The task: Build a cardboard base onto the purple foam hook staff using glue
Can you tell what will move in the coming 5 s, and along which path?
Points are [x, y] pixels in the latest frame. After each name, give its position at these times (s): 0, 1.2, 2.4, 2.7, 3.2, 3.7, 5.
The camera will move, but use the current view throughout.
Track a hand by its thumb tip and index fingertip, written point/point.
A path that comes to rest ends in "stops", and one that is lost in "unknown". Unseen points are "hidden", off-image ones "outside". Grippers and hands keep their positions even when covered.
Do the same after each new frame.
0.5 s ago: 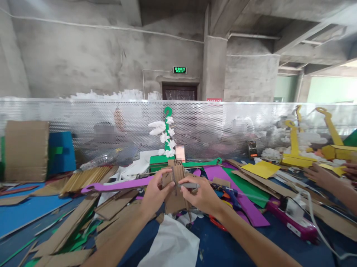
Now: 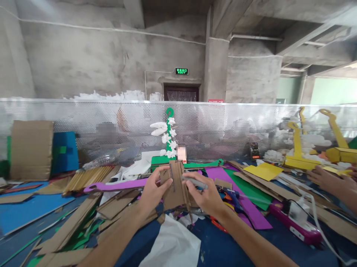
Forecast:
brown cardboard piece: [175, 187] [176, 185] [179, 179] [179, 179] [179, 179] [179, 179] [174, 178]
small clear ruler: [172, 180] [174, 181] [178, 183] [179, 184] [179, 184] [179, 184] [174, 182]
left hand: [173, 179]/[169, 170] [175, 181]/[172, 171] [179, 186]/[178, 177] [179, 186]/[177, 177] [179, 186]/[177, 177] [180, 186]/[178, 177] [176, 182]/[173, 175]
right hand: [188, 182]/[183, 178] [180, 187]/[179, 182] [183, 182]/[182, 178] [184, 182]/[183, 178] [184, 182]/[182, 176] [184, 181]/[182, 176] [187, 184]/[185, 183]

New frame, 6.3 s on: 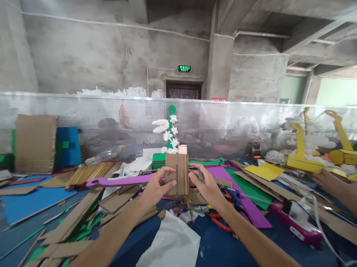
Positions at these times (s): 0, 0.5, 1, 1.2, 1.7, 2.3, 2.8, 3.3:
brown cardboard piece: [177, 174] [183, 176] [184, 175] [183, 177] [162, 167] [158, 165] stops
gray pen: [197, 174] [200, 175] [201, 174] [200, 176] [197, 172] [204, 232] stops
scissors with red and yellow handles: [213, 214] [213, 214] [213, 214] [213, 214] [213, 214] [213, 214] [213, 212] [212, 206]
left hand: [177, 181]/[175, 173] [171, 175]/[168, 166] [143, 211]/[146, 213] [151, 200]/[151, 202] [160, 170]/[161, 164] [157, 167]/[155, 163] stops
right hand: [190, 173]/[189, 167] [189, 176]/[190, 173] [191, 176]/[191, 173] [190, 177]/[190, 174] [192, 182]/[187, 182] [212, 221]/[207, 218] [222, 223]/[207, 205] [225, 210]/[211, 198]

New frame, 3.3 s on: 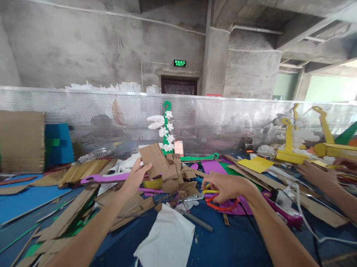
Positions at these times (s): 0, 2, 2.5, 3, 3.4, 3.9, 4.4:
scissors with red and yellow handles: [205, 197] hidden [191, 183] stops

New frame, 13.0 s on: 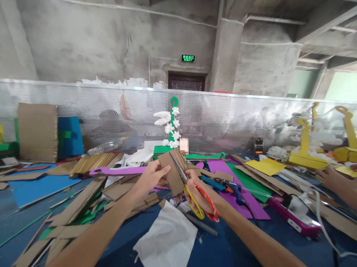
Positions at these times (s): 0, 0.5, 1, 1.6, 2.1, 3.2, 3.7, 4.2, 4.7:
brown cardboard piece: [173, 173] [174, 172] [175, 173] [155, 172] [144, 193] [140, 212] stops
narrow creased cardboard strip: hidden hidden hidden hidden hidden [191, 175] [196, 168] [181, 178] [181, 186]
scissors with red and yellow handles: hidden hidden [195, 183] [212, 198] [200, 212] stops
left hand: [175, 167]/[172, 167] [174, 165]/[172, 165] [174, 165]/[173, 165] [156, 163]/[155, 154] [156, 178]/[155, 176] [152, 180]/[150, 180] [153, 171]/[151, 174] [184, 174]/[184, 176] [183, 182]/[174, 186]

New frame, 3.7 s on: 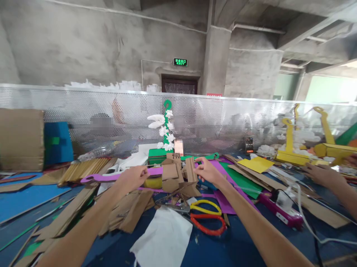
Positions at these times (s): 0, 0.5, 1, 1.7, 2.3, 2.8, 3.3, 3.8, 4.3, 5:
narrow creased cardboard strip: [191, 170] [175, 180] [176, 188] [176, 193] [175, 183] [183, 179] [194, 167] [195, 178] [197, 180] hidden
left hand: [148, 175]/[146, 178] [178, 176]/[179, 178] [178, 184]/[169, 189] [179, 188]/[169, 191] [177, 179]/[172, 184] [175, 177]/[169, 183] [139, 174]/[139, 175] [149, 204]/[150, 193] [124, 191]/[125, 185] [134, 213]/[141, 197]
right hand: [194, 170]/[194, 163] [178, 180]/[180, 178] [179, 177]/[181, 179] [183, 173]/[185, 176] [177, 183]/[180, 182] [184, 180]/[181, 175] [195, 171]/[198, 171] [197, 177]/[196, 170] [201, 179]/[202, 179] [202, 192]/[203, 188]

